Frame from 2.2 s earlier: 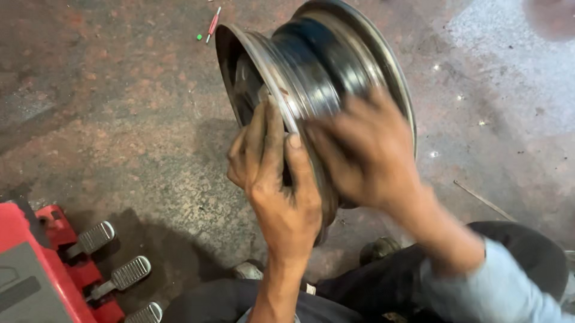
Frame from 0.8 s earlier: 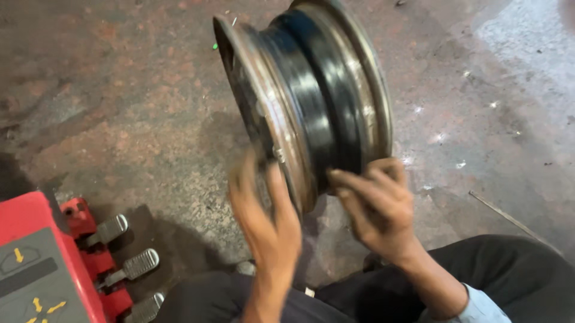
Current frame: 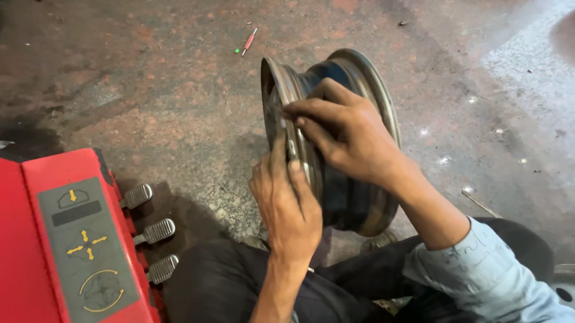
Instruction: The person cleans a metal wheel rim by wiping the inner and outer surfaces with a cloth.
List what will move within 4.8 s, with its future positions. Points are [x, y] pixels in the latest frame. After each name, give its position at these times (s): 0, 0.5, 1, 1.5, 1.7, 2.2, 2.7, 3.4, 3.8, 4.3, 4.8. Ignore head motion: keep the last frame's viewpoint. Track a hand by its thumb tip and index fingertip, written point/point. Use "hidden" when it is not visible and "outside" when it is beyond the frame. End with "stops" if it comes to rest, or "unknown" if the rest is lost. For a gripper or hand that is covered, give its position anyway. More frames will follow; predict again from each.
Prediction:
black steel wheel rim: [329, 142] [321, 117] [318, 117] [314, 118] [314, 113] [312, 113] [311, 118] [312, 116] [317, 115] [319, 133] [320, 132]
small dark abrasive cloth piece: [286, 117] [271, 98] [272, 86] [272, 89] [283, 110] [283, 106] [278, 112] [268, 72] [281, 107] [343, 88] [266, 108]
left hand: [298, 169]/[287, 145] [297, 145]/[289, 124] [298, 143]/[288, 121] [299, 139]/[290, 119] [297, 136]/[287, 116] [294, 133]/[286, 111] [294, 133]/[284, 114] [290, 142]/[283, 121] [294, 140]/[287, 116] [302, 218]/[284, 202] [299, 197]/[302, 204]
right hand: [303, 125]/[290, 109] [292, 115]/[284, 103] [294, 101]/[291, 88] [291, 102]/[284, 90] [293, 107]/[288, 93] [294, 104]/[286, 89] [292, 114]/[282, 101] [284, 98]/[280, 85] [291, 103]/[287, 97] [352, 90]/[354, 77] [284, 118]/[276, 105]

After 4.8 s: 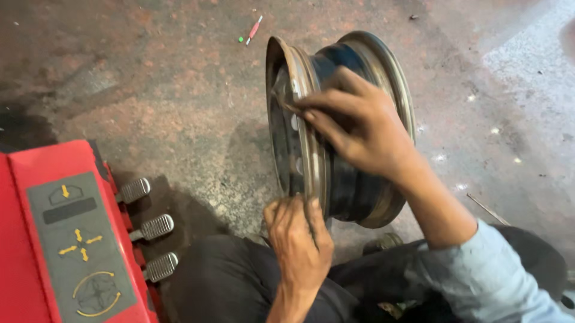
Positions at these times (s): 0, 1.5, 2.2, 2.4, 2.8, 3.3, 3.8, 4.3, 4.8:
black steel wheel rim: [340, 131] [330, 120] [334, 118] [331, 120] [330, 118] [332, 120] [331, 118] [330, 108] [332, 119]
small dark abrasive cloth piece: [287, 104] [282, 83] [289, 140] [281, 81] [283, 134] [284, 68] [280, 103] [281, 152] [285, 118]
left hand: [315, 199]/[316, 206] [312, 182]/[315, 188] [314, 183]/[316, 187] [313, 186]/[317, 192] [316, 182]/[308, 176] [316, 185]/[305, 159] [319, 174]/[302, 163] [316, 169]/[301, 162] [321, 175]/[306, 167]
right hand: [306, 117]/[299, 102] [301, 140]/[307, 141] [305, 138]/[326, 142] [299, 99]/[302, 98] [301, 130]/[304, 127] [294, 88]/[288, 82] [300, 118]/[305, 114] [293, 155]/[289, 142] [292, 122]/[287, 110]

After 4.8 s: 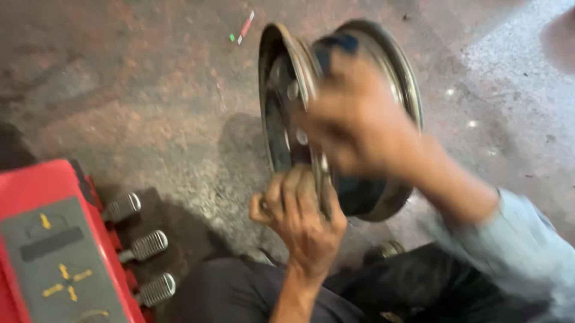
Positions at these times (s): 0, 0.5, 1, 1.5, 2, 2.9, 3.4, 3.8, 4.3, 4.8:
black steel wheel rim: [340, 121] [334, 116] [338, 111] [334, 123] [339, 125] [343, 125] [354, 138] [353, 121] [340, 97] [341, 101]
small dark abrasive cloth piece: [293, 121] [290, 88] [292, 119] [296, 95] [327, 144] [334, 219] [379, 184] [326, 138] [303, 51] [281, 17]
left hand: [328, 180]/[312, 173] [328, 183]/[313, 175] [331, 191]/[317, 186] [327, 192]/[316, 188] [328, 202]/[312, 190] [325, 209]/[307, 194] [346, 100]/[314, 60] [312, 135]/[298, 94] [314, 138]/[299, 104] [325, 150]/[311, 122]
right hand: [300, 125]/[294, 112] [306, 113]/[306, 111] [308, 116]/[306, 109] [312, 110]/[300, 105] [336, 148]/[338, 128] [341, 231]/[329, 211] [391, 206]/[392, 183] [331, 151]/[327, 127] [310, 68]/[306, 55] [285, 21]/[285, 14]

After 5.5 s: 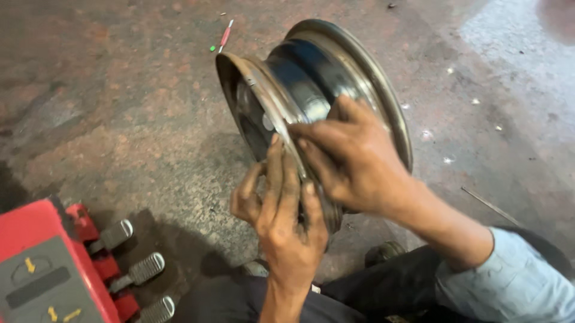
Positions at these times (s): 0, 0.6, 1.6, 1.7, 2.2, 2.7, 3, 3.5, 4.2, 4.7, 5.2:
black steel wheel rim: [316, 124] [320, 133] [340, 162] [341, 160] [329, 150] [362, 190] [346, 168] [325, 120] [309, 112] stops
small dark abrasive cloth piece: [292, 131] [267, 86] [421, 307] [425, 314] outside outside [432, 276] [303, 195] [257, 120] [286, 179] [278, 156]
left hand: [312, 177]/[292, 146] [301, 168]/[279, 135] [333, 174]/[299, 134] [349, 224]/[325, 188] [313, 117]/[276, 71] [358, 259]/[344, 224] [294, 125]/[263, 81] [328, 196]/[303, 184] [326, 199]/[308, 187] [327, 202]/[291, 177] [317, 179]/[294, 158]
right hand: [304, 133]/[297, 120] [285, 108]/[282, 94] outside/[428, 304] outside/[428, 309] outside outside [446, 295]/[427, 273] [332, 204]/[316, 187] [279, 127]/[276, 118] [303, 181]/[294, 169] [291, 159]/[283, 152]

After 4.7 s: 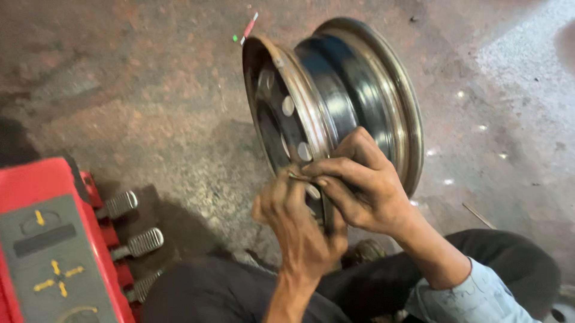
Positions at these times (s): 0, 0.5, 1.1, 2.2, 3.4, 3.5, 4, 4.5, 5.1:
black steel wheel rim: [332, 117] [330, 115] [333, 118] [328, 111] [333, 135] [331, 130] [328, 134] stops
small dark abrasive cloth piece: [299, 177] [295, 152] [284, 118] [282, 98] [285, 94] [279, 142] [273, 91] [278, 96] [272, 100]
left hand: [335, 206]/[303, 176] [328, 182]/[308, 158] [330, 205]/[307, 181] [315, 202]/[303, 198] [318, 194]/[302, 194] [318, 193]/[304, 195] [314, 191]/[303, 189] [315, 190]/[305, 193] [312, 185]/[300, 187]
right hand: [316, 181]/[309, 167] [307, 157]/[300, 149] [304, 131]/[295, 117] [297, 105]/[294, 102] [294, 108]/[292, 95] [297, 147]/[291, 137] [284, 96]/[290, 92] [294, 103]/[309, 104] [288, 106]/[308, 108]

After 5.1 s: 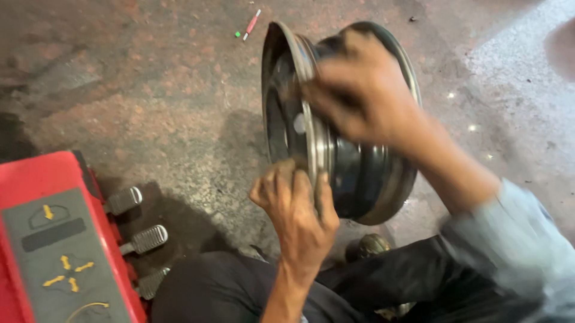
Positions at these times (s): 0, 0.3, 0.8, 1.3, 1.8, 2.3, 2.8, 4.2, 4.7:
black steel wheel rim: [341, 123] [342, 123] [348, 124] [344, 114] [339, 103] [336, 110] [343, 111] [347, 107] [354, 112]
small dark abrasive cloth piece: [291, 88] [293, 92] [300, 144] [288, 78] [298, 103] [296, 145] [300, 80] [313, 115] [428, 88]
left hand: [327, 175]/[313, 177] [325, 170]/[313, 165] [331, 173]/[317, 160] [328, 188]/[297, 183] [321, 178]/[307, 174] [330, 183]/[314, 173] [333, 187]/[318, 182] [337, 184]/[323, 181] [350, 198]/[337, 163]
right hand: [307, 95]/[327, 98] [311, 104]/[309, 100] [321, 156]/[314, 145] [307, 94]/[306, 88] [314, 114]/[318, 107] [314, 160]/[306, 149] [313, 88]/[318, 88] [319, 125]/[339, 126] [430, 111]/[439, 80]

